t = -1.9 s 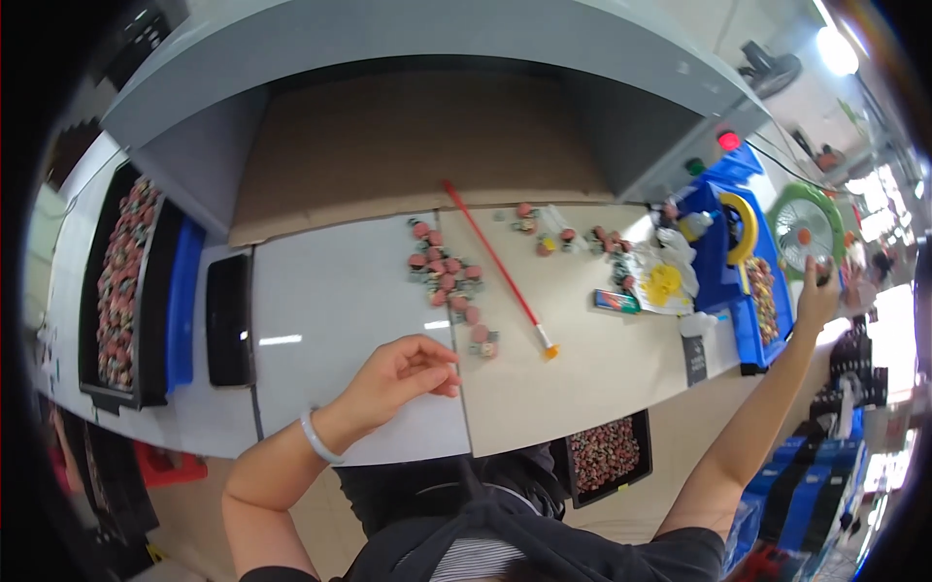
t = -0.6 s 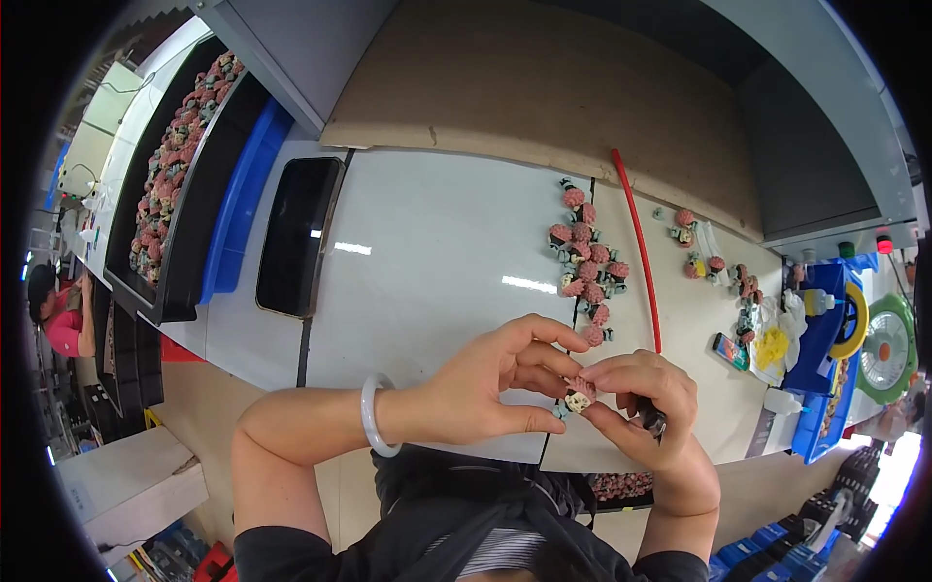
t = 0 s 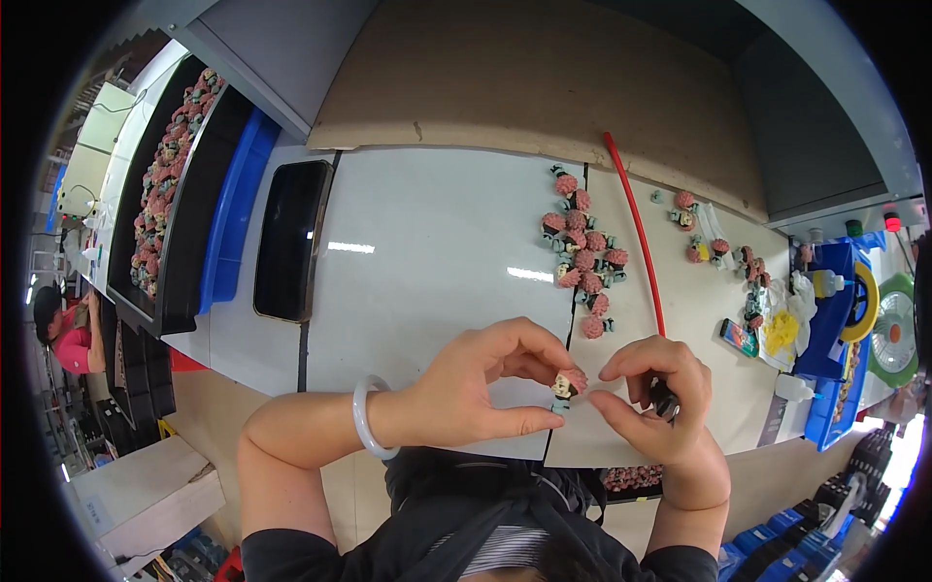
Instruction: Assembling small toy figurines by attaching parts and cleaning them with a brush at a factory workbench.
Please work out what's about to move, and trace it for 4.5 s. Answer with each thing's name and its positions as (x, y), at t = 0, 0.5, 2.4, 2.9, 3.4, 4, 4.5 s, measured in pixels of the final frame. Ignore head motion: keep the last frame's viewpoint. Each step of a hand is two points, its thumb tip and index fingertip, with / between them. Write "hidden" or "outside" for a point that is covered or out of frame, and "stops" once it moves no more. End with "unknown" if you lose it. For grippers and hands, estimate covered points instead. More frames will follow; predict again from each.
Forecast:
pink-haired toy figurine: (566, 388) (567, 377) (555, 357) (549, 371) (574, 401) (585, 467) hidden
small dark metal trimming tool: (661, 397) (655, 378) (823, 426) (826, 461) (627, 401) (634, 471) (883, 412)
small piece of yellow tape: hidden hidden (841, 377) (784, 387) (582, 396) (588, 469) hidden
left hand: (550, 431)/(570, 364) (551, 413)/(573, 353) (539, 386)/(540, 321) (543, 403)/(554, 328) (550, 421)/(581, 378) (542, 461)/(583, 375) (536, 331)/(572, 278)
right hand: (590, 396)/(627, 371) (628, 396)/(636, 352) (838, 382)/(841, 370) (844, 415)/(858, 404) (571, 408)/(606, 384) (597, 483)/(620, 436) (883, 384)/(892, 389)

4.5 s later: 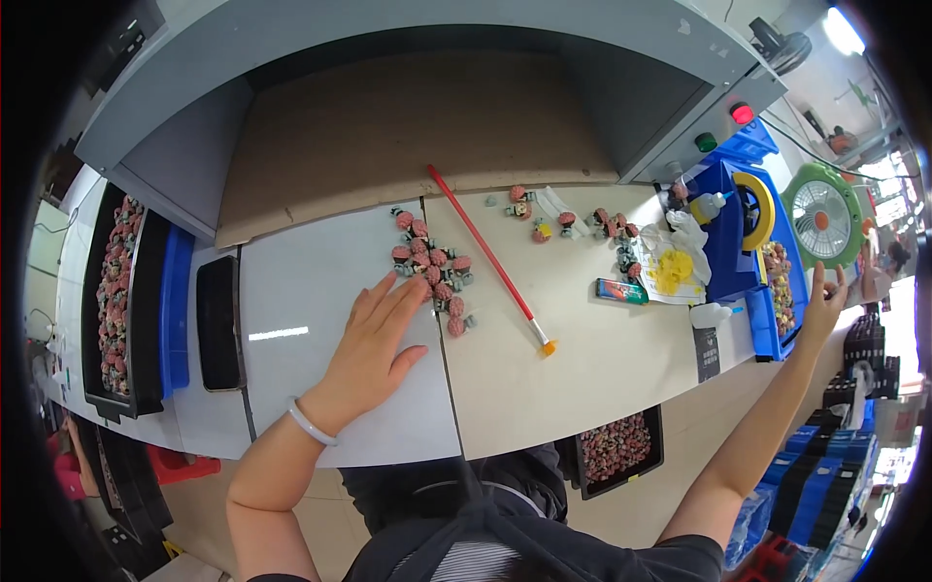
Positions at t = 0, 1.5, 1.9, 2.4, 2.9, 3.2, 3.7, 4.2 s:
pink-haired toy figurine: hidden (419, 366) (412, 361) (414, 365) (418, 367) (401, 351) (421, 365) (418, 362)
small dark metal trimming tool: (830, 291) (496, 389) (464, 364) (461, 371) (461, 372) (464, 353) (462, 370) (457, 369)
left hand: (413, 345)/(421, 291) (415, 377)/(426, 346) (421, 395)/(425, 343) (423, 402)/(424, 350) (424, 396)/(430, 347) (392, 345)/(426, 335) (427, 389)/(438, 352) (423, 386)/(433, 349)
right hand: (815, 266)/(830, 266) (436, 408)/(446, 370) (449, 369)/(453, 354) (437, 388)/(470, 375) (441, 384)/(467, 375) (444, 359)/(461, 349) (445, 383)/(472, 371) (444, 381)/(467, 369)

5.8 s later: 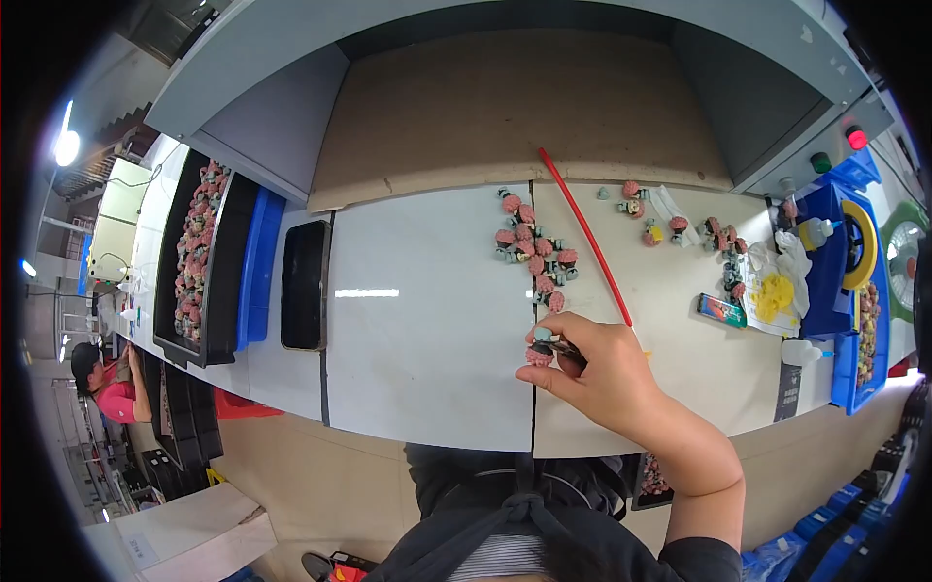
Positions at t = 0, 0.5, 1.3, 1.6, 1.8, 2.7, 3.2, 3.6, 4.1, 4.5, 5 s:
pink-haired toy figurine: (540, 349) (544, 343) (547, 334) (551, 335) (535, 336) (503, 340) (510, 360) (506, 359) (515, 356) (513, 355) (507, 361)
small dark metal trimming tool: (566, 352) (570, 348) (575, 336) (579, 336) (564, 337) (535, 354) (535, 369) (532, 370) (544, 360) (540, 362) (533, 367)
right hand: (527, 376)/(543, 331) (528, 371)/(547, 328) (533, 359)/(551, 323) (535, 359)/(553, 322) (527, 364)/(541, 326) (527, 361)/(537, 351) (525, 378)/(553, 371) stops

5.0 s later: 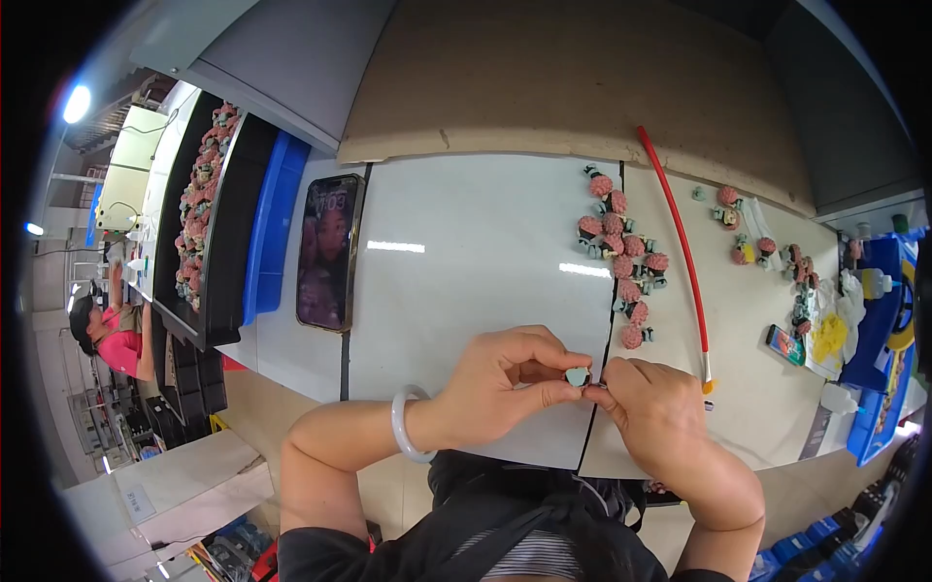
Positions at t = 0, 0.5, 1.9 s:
right hand: (588, 394)/(622, 393) (586, 397)/(618, 395) (572, 420)/(617, 403)

